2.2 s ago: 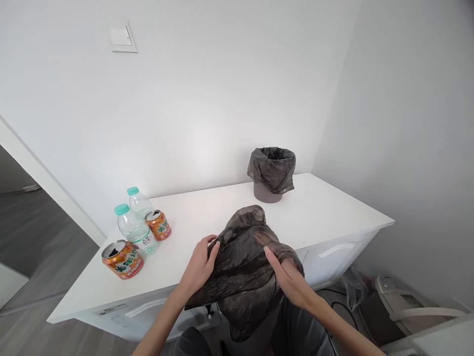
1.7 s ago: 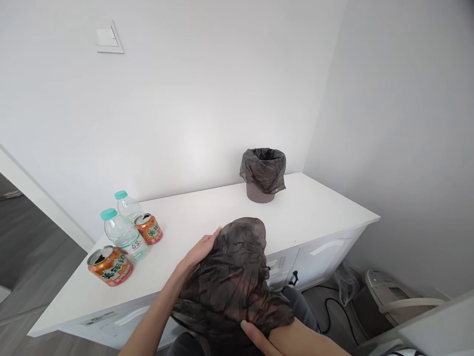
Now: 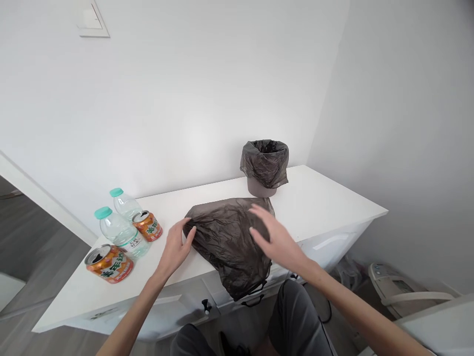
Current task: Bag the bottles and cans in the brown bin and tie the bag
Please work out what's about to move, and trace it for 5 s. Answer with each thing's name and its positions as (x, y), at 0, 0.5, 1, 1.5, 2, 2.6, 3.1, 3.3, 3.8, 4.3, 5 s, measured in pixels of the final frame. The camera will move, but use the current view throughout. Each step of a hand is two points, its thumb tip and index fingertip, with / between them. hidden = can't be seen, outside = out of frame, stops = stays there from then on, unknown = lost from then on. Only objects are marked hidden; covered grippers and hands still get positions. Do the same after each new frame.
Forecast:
spare black plastic bag: (231, 240) (231, 234) (223, 242) (215, 243) (208, 248) (232, 239) (233, 227) (233, 227) (234, 227) (224, 241) (230, 240)
left hand: (195, 229)/(189, 219) (205, 259)/(205, 237) (190, 248)/(191, 249) (181, 252)/(177, 236) (184, 262)/(179, 249) (207, 256)/(207, 248) (232, 251)/(232, 233) (229, 251)/(228, 233) (228, 250)/(222, 233) (209, 242)/(200, 224) (225, 250)/(228, 233)
right hand: (256, 229)/(255, 206) (255, 272)/(234, 249) (265, 244)/(263, 218) (225, 243)/(219, 226) (238, 236)/(234, 213) (233, 242)/(223, 236) (232, 248)/(227, 223) (236, 254)/(231, 233) (247, 233)/(241, 235) (239, 242)/(230, 230) (240, 248)/(234, 233)

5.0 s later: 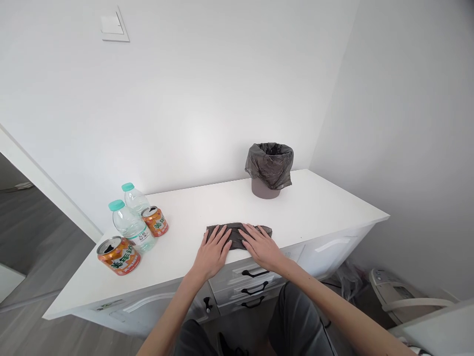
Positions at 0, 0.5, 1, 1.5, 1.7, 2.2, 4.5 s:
spare black plastic bag: (236, 235) (240, 231) (288, 213) stops
brown bin: (267, 180) (267, 180) (267, 180) (267, 180) (266, 182) (245, 192) (224, 211)
black bin liner: (270, 163) (270, 163) (270, 163) (270, 163) (266, 167) (243, 175) (228, 189)
clear bottle with teal cap: (131, 225) (131, 225) (131, 225) (131, 225) (131, 225) (131, 225) (168, 113)
left hand: (230, 246)/(233, 230) (216, 238)/(216, 226) (217, 241)/(213, 228) (215, 243)/(213, 231) (214, 243)/(212, 232) (213, 242)/(212, 232) (173, 112)/(131, 26)
right hand: (245, 244)/(238, 230) (233, 248)/(230, 235) (291, 218)/(285, 216) (279, 170)/(279, 155) (270, 164)/(272, 157) (251, 177)/(255, 171) (260, 218)/(259, 224)

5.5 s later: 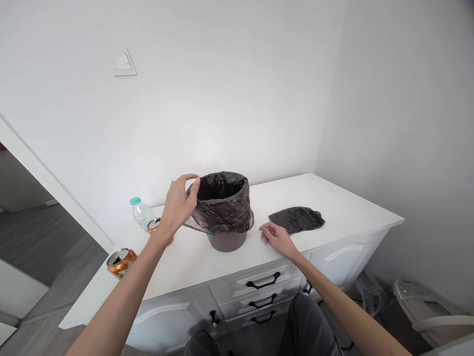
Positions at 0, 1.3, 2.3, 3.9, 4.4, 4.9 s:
clear bottle with teal cap: (144, 216) (168, 161) hidden hidden hidden hidden
orange soda can: (122, 264) (122, 264) (122, 264) (122, 264) (137, 271) (205, 164)
left hand: (200, 183)/(200, 180) (152, 158)/(150, 146) (177, 188)/(178, 182) unknown

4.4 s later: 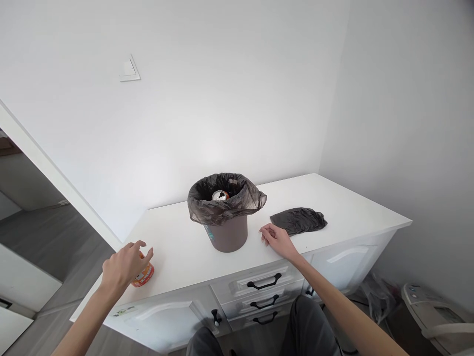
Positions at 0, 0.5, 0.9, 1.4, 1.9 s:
orange soda can: (141, 270) (206, 164) (235, 183) (222, 194) (222, 194)
left hand: (151, 250)/(147, 248) (196, 153)/(200, 154) (240, 174)/(241, 181) (184, 180)/(185, 187) (189, 189)/(192, 197)
right hand: (261, 229)/(261, 234) (262, 227)/(261, 233) (260, 224)/(260, 231) (259, 219)/(257, 226) (236, 186)/(248, 173)

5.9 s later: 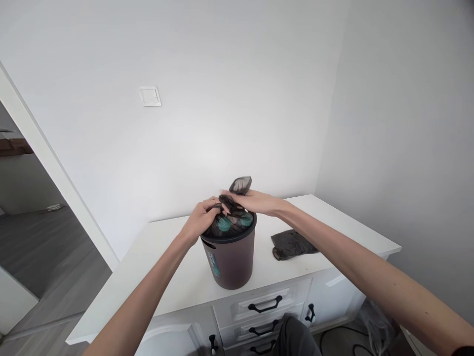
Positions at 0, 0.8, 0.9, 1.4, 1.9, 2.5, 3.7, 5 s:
brown bin: (230, 253) (230, 253) (230, 253) (230, 253) (230, 253) (230, 253) (229, 250) (226, 236)
black bin liner: (232, 215) (226, 218) (226, 218) (220, 217) (213, 222) (229, 215) (281, 177) (284, 211)
left hand: (221, 210)/(226, 215) (223, 188)/(231, 198) (226, 189)/(229, 196) (210, 189)/(210, 197) (211, 191)/(211, 200) (219, 182)/(215, 190) (229, 250)/(223, 237) (207, 259)/(196, 241)
right hand: (220, 192)/(228, 212) (233, 195)/(225, 196) (234, 196)/(223, 192) (239, 213)/(235, 210) (214, 216)/(220, 224) (255, 223)/(274, 227) (296, 148)/(293, 156) (274, 251)/(278, 239)

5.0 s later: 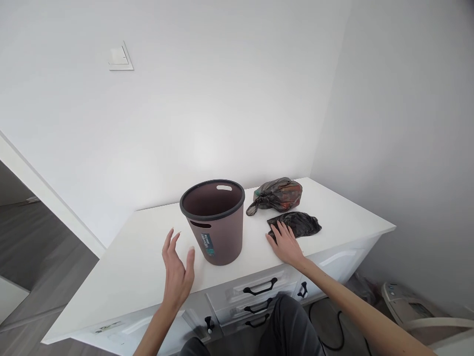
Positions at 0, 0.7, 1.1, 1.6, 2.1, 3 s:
spare black plastic bag: (295, 223) (295, 223) (295, 223) (295, 223) (292, 230) outside
left hand: (195, 251)/(181, 232) (189, 260)/(181, 251) (188, 260)/(178, 251) (188, 260)/(180, 250) (189, 260)/(183, 251) (251, 309)/(246, 333)
right hand: (268, 237)/(272, 225) (271, 236)/(272, 226) (271, 236)/(272, 226) (272, 236)/(272, 226) (279, 245)/(271, 231) (281, 286)/(271, 261)

